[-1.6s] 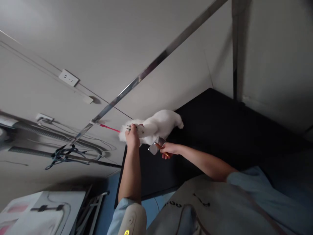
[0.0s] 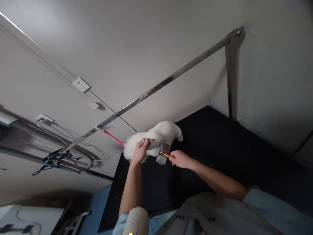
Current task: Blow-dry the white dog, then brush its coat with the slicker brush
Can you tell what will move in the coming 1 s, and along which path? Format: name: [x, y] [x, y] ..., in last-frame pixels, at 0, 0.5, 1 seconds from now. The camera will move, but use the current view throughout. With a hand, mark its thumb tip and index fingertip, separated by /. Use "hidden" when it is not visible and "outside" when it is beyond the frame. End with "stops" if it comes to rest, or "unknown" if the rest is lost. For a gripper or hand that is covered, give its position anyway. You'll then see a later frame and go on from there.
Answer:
slicker brush with orange handle: [166, 151] [159, 143] [153, 149]
left hand: [151, 137]/[152, 142] [144, 142]/[148, 145] unknown
right hand: [167, 154]/[169, 160] [165, 147]/[167, 152] [162, 149]/[162, 152]

